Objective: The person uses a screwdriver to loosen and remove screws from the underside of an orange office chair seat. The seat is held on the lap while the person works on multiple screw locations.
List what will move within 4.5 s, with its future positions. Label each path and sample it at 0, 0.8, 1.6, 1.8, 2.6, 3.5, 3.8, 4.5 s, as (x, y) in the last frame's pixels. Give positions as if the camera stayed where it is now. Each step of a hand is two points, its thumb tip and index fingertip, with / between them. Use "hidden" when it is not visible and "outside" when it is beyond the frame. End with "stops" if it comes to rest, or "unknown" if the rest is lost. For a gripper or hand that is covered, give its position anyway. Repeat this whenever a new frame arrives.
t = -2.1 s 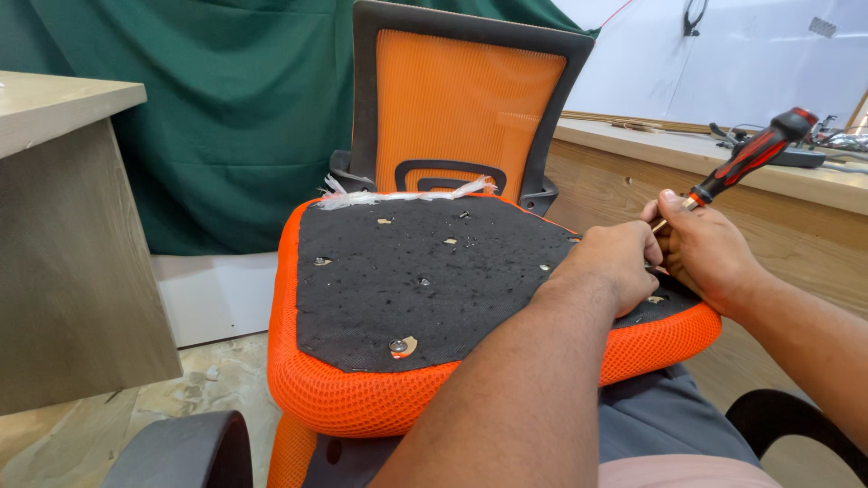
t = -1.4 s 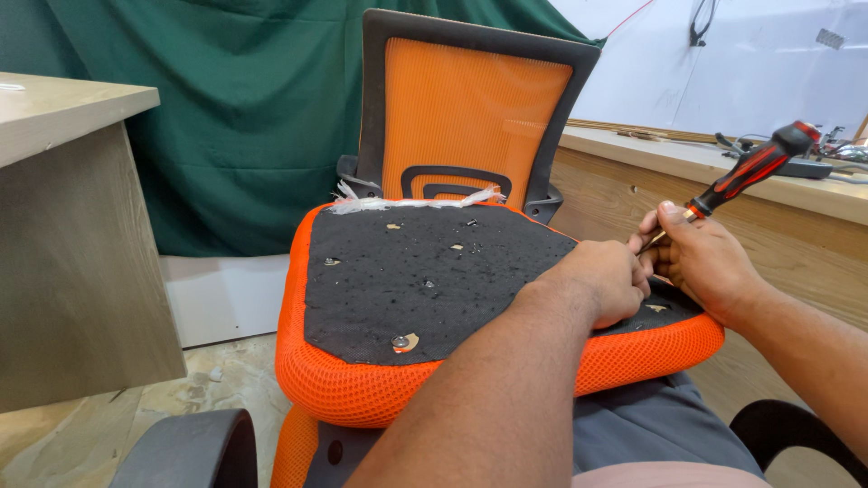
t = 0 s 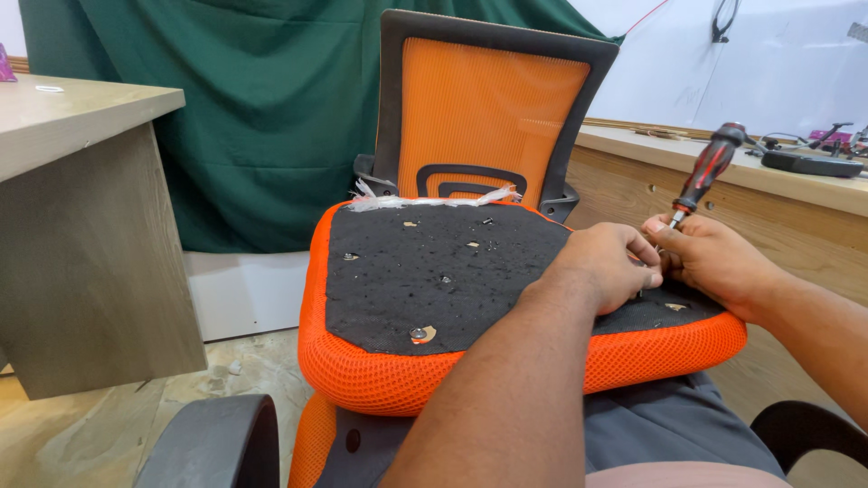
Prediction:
red and black screwdriver: (694, 192) (703, 196) (702, 198) (706, 198) (731, 176) (719, 181) (708, 178) (696, 180)
left hand: (652, 284)/(649, 269) (661, 291)/(665, 275) (695, 312)/(686, 294) (690, 312)/(679, 294) (704, 293)/(669, 298) (700, 299)/(664, 302) (690, 292)/(670, 300) (694, 300)/(671, 299)
right hand: (645, 221)/(641, 252) (661, 228)/(649, 244) (670, 223)/(652, 243) (673, 223)/(656, 240) (714, 202)/(687, 222) (708, 213)/(676, 221) (703, 216)/(665, 221) (699, 234)/(670, 245)

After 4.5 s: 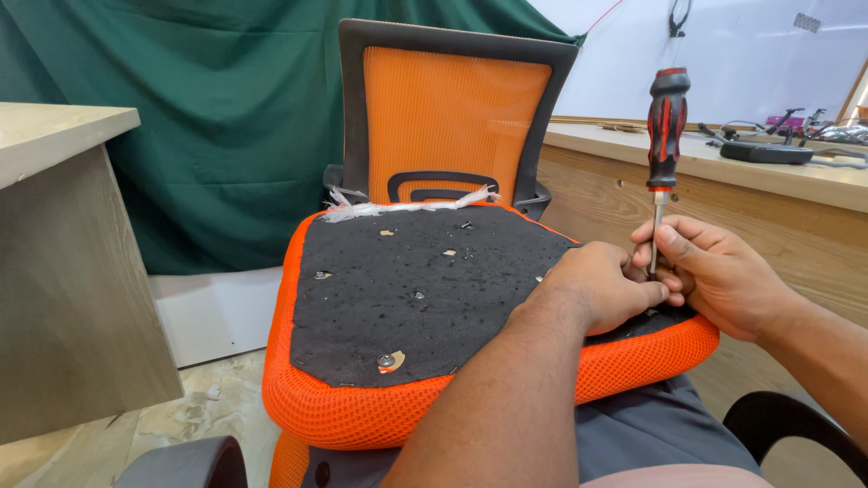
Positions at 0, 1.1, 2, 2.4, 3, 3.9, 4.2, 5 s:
left hand: (668, 296)/(646, 296) (665, 305)/(621, 260) (661, 305)/(621, 255) (668, 297)/(618, 262) (674, 300)/(623, 260) (662, 295)/(610, 260) (670, 302)/(616, 261) (666, 310)/(608, 258)
right hand: (668, 229)/(642, 242) (663, 242)/(638, 230) (671, 229)/(641, 221) (668, 227)/(644, 221) (671, 226)/(655, 225) (664, 222)/(643, 218) (670, 231)/(647, 227) (658, 230)/(646, 233)

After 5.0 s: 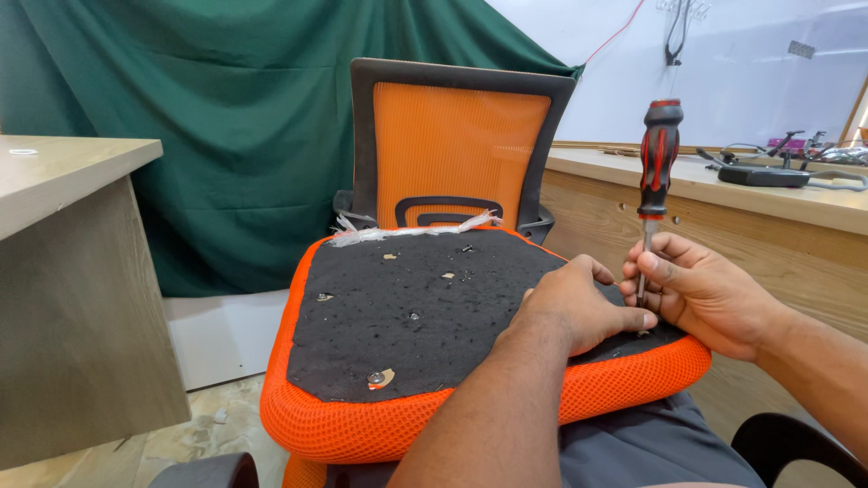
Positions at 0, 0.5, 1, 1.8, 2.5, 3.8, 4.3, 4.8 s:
left hand: (656, 332)/(601, 281) (651, 337)/(606, 285) (650, 337)/(604, 287) (655, 336)/(610, 300) (661, 320)/(612, 289) (658, 322)/(613, 305) (654, 324)/(614, 301) (654, 323)/(613, 294)

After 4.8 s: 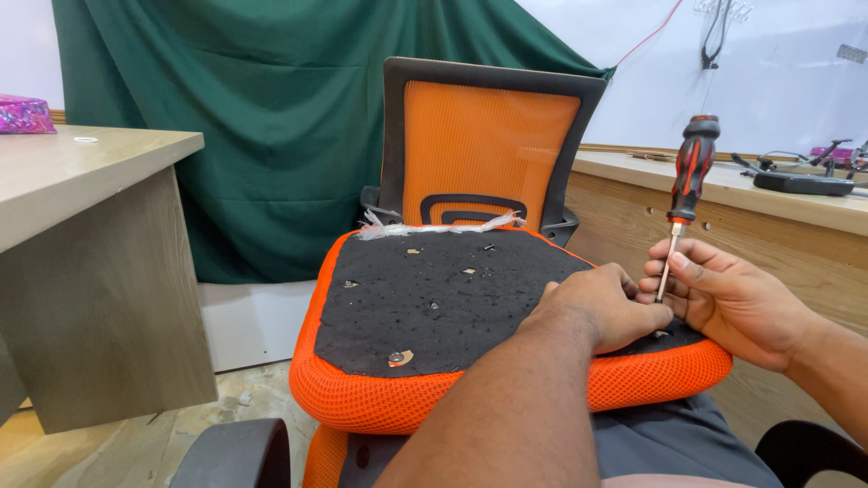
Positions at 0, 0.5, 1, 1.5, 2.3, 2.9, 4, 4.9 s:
red and black screwdriver: (681, 213) (668, 214) (665, 216) (668, 211) (656, 218) (665, 216) (667, 224) (674, 229)
left hand: (669, 324)/(630, 295) (673, 319)/(627, 296) (676, 319)/(627, 297) (673, 324)/(625, 293) (669, 326)/(620, 294) (640, 295)/(614, 292) (573, 318)/(564, 306) (575, 319)/(566, 311)
right hand: (678, 254)/(654, 253) (675, 253)/(647, 256) (681, 253)/(649, 254) (678, 257)/(647, 253) (665, 259)/(638, 260) (664, 256)/(644, 255) (653, 266)/(649, 270) (662, 264)/(640, 270)

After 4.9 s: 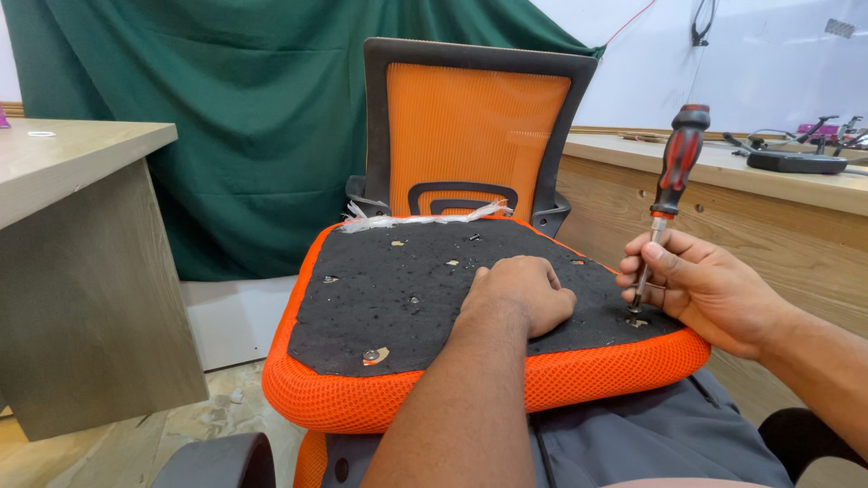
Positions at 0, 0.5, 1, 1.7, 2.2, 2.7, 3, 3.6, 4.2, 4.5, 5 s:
red and black screwdriver: (665, 207) (665, 207) (653, 204) (631, 219) (631, 216) (655, 213) (647, 221) (646, 213) (652, 200) (645, 199) (654, 200)
right hand: (653, 244)/(631, 251) (652, 238)/(635, 248) (644, 247)/(630, 251) (631, 265)/(621, 268) (646, 264)/(618, 255) (646, 265)/(637, 261) (646, 264)/(623, 263) (656, 255)/(624, 254) (655, 240)/(629, 243) (642, 245)/(635, 244) (640, 241)/(621, 248)

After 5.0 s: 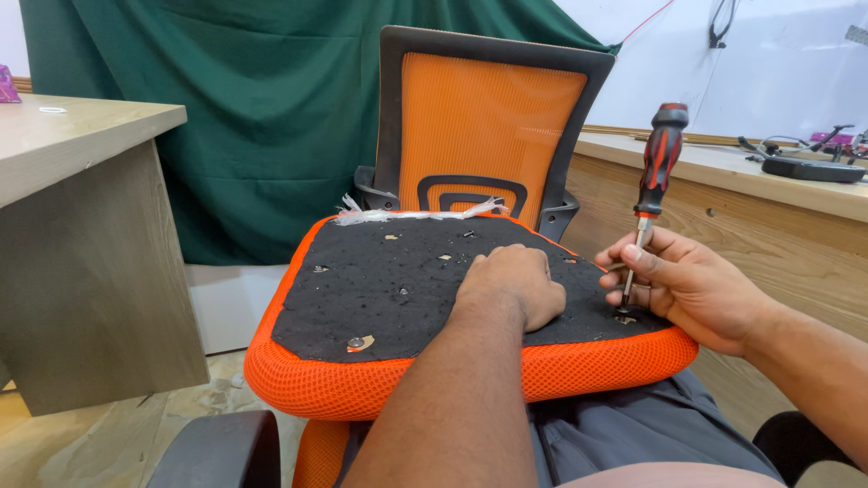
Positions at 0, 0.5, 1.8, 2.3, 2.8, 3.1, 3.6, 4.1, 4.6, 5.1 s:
red and black screwdriver: (648, 205) (643, 206) (633, 210) (630, 209) (632, 211) (643, 210) (645, 211) (633, 216) (645, 210) (640, 210)
left hand: (549, 290)/(542, 283) (550, 292)/(543, 287) (547, 294)/(542, 290) (546, 293)/(543, 290) (549, 295)/(546, 291) (553, 295)/(551, 293) stops

